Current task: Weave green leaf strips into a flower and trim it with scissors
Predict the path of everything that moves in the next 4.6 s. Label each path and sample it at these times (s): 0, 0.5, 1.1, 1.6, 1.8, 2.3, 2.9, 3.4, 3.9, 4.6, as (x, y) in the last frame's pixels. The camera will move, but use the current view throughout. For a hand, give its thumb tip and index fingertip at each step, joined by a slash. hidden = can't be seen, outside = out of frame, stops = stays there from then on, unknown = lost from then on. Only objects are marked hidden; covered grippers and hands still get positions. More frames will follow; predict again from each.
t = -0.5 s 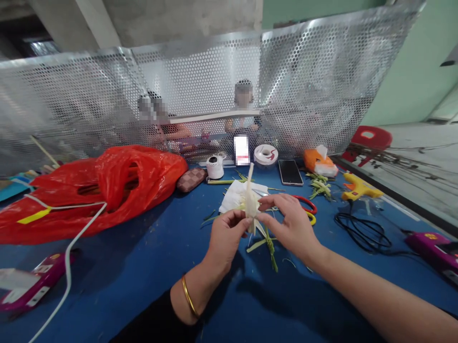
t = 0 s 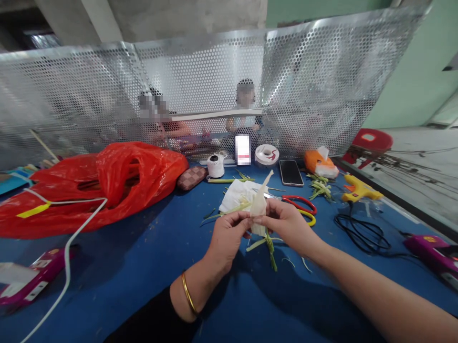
broad pale leaf husk: (259, 204) (256, 202) (258, 204) (255, 205) (257, 208) (250, 215) (251, 222) (250, 209) (247, 215) (246, 209)
left hand: (258, 217)/(258, 219) (253, 216)/(254, 214) (252, 221)/(256, 217) (255, 222)/(254, 218) (254, 221)/(253, 218) (252, 216)/(250, 215) (253, 216)/(249, 217) (252, 216)/(247, 216) (246, 211)/(242, 211) (260, 219)/(256, 221)
right hand: (254, 215)/(261, 217) (259, 217)/(258, 211) (263, 221)/(258, 216) (253, 218)/(258, 217) (256, 216)/(257, 216) (255, 225)/(249, 216) (257, 215)/(260, 216) (244, 231)/(254, 224) (254, 227)/(251, 224) (257, 219)/(257, 210)

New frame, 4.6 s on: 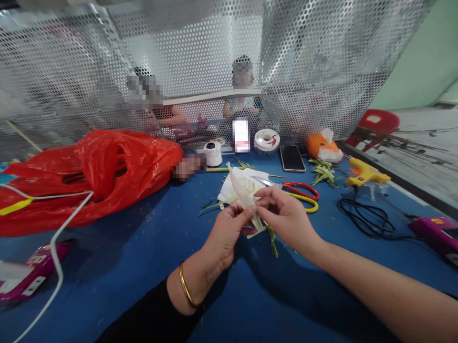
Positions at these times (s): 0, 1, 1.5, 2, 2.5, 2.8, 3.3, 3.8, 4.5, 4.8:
broad pale leaf husk: (245, 197) (245, 195) (245, 204) (241, 199) (215, 187) (215, 187) (208, 183) (206, 184) (208, 185) (215, 189)
long green leaf strip: hidden hidden hidden hidden (241, 195) (241, 195) (243, 174) (244, 163) (176, 195) (176, 195)
left hand: (260, 207)/(256, 209) (248, 207)/(245, 195) (245, 213)/(238, 191) (248, 212)/(243, 201) (221, 194)/(212, 174) (221, 194)/(212, 174) (212, 190)/(204, 171) (211, 190)/(203, 173) (211, 190)/(203, 172) (217, 194)/(212, 176)
right hand: (257, 208)/(257, 198) (264, 209)/(252, 209) (256, 219)/(249, 215) (252, 227)/(247, 226) (285, 181)/(278, 178) (268, 187)/(265, 188) (269, 186)/(269, 188) (267, 178)/(269, 179) (252, 183)/(251, 184) (254, 176)/(252, 176)

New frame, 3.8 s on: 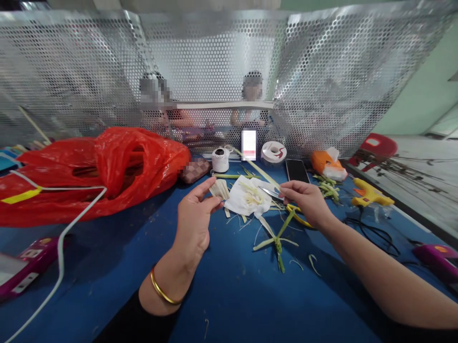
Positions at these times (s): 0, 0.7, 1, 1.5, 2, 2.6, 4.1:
broad pale leaf husk: (220, 190) (222, 191) (228, 195) (234, 199) (238, 201) (245, 204) (235, 206)
long green leaf strip: (262, 173) (190, 198) stops
short yellow-green leaf strip: hidden hidden (257, 176) (254, 176) (276, 153) (244, 184) (230, 188)
left hand: (225, 196)/(217, 178) (226, 196)/(218, 178) (231, 201)/(225, 182) (236, 204)/(231, 187) (240, 204)/(237, 189) (246, 202)/(244, 194) (238, 198)/(229, 193)
right hand: (279, 189)/(279, 190) (260, 193)/(259, 193) (263, 186)/(260, 186) (260, 186)/(257, 180) (276, 172)/(275, 175) (248, 204)/(252, 202) (243, 218)/(235, 217)

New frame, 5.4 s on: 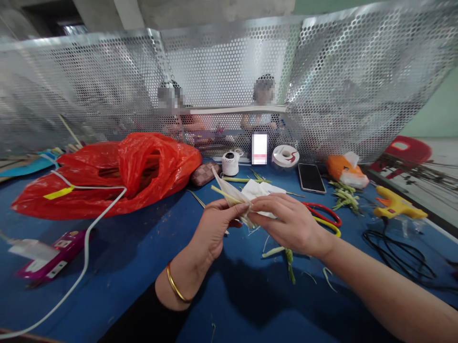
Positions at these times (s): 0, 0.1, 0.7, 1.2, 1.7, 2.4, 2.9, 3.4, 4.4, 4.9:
broad pale leaf husk: (233, 195) (226, 192) (234, 199) (238, 201) (222, 196) (205, 194) (225, 217) (224, 215) (211, 218) (212, 220)
red and yellow scissors: (313, 212) (313, 212) (313, 212) (305, 209) (298, 221) (272, 266) (278, 254) (281, 251) (273, 262) (271, 263)
short yellow-green leaf strip: (225, 195) (221, 195) (229, 197) (230, 200) (214, 194) (216, 203) (218, 210) (217, 209) (208, 206) (210, 212)
left hand: (250, 204)/(249, 202) (245, 200)/(242, 200) (251, 204)/(248, 206) (256, 208)/(251, 207) (241, 197)/(236, 197) (223, 190)/(218, 190) (247, 208)/(243, 206) (245, 205)/(242, 204) (236, 201)/(235, 202) (236, 204)/(238, 207)
right hand: (259, 218)/(250, 218) (272, 204)/(260, 198) (309, 200)/(305, 200) (313, 216)/(303, 201) unknown

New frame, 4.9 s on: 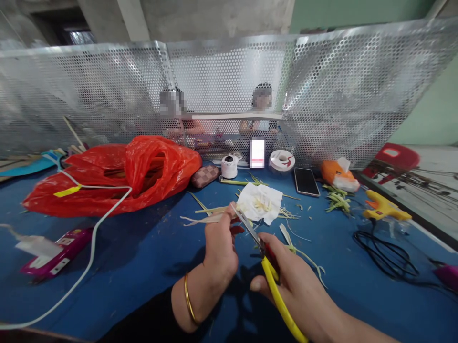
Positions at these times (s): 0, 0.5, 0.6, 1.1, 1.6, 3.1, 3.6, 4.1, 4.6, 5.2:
broad pale leaf husk: (212, 218) (216, 216) (216, 214) (238, 208) (240, 211) (259, 218) (265, 209) (266, 209) (258, 214) (253, 207)
red and yellow scissors: (265, 255) (276, 246) (295, 227) (307, 211) (301, 218) (307, 214) stops
short yellow-green leaf strip: (210, 211) (212, 209) (213, 205) (223, 202) (231, 199) (266, 211) (269, 204) (268, 206) (259, 209) (253, 202)
left hand: (235, 204)/(236, 206) (240, 202)/(236, 205) (239, 200)/(236, 203) (246, 206)/(240, 207) (255, 211)/(252, 210) (267, 224)/(264, 221) (269, 226)/(269, 225) (271, 225)/(270, 228) (270, 221)/(264, 229) (263, 217)/(260, 219)
right hand: (248, 280)/(255, 240) (272, 252)/(257, 241) (300, 231)/(271, 223) (305, 214)/(308, 208) (289, 208)/(289, 205) (263, 233)/(264, 226) (266, 222)/(268, 217) (264, 226)/(268, 222) (263, 233)/(266, 225) (265, 224)/(266, 216)

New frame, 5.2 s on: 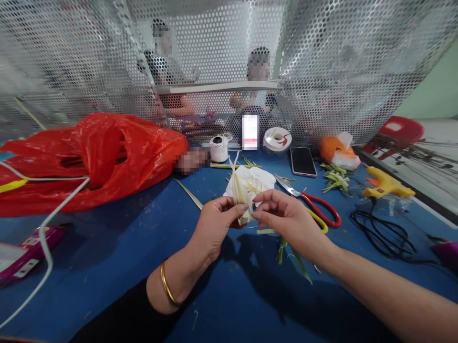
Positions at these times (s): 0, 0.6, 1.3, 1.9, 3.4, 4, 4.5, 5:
short yellow-green leaf strip: (239, 189) (241, 191) (241, 192) (243, 193) (252, 193) (244, 190) (241, 191) (250, 194)
left hand: (251, 204)/(247, 207) (254, 210)/(248, 214) (253, 212)/(250, 214) (257, 214)/(249, 217) (260, 213)/(258, 216) (258, 212)/(254, 217) (257, 213)/(256, 210) (258, 209)/(259, 209)
right hand: (252, 213)/(254, 203) (255, 222)/(248, 220) (251, 227)/(250, 227) (251, 232)/(250, 236) (261, 213)/(270, 218) (260, 217)/(260, 223) (263, 215)/(255, 222) (259, 208)/(259, 216)

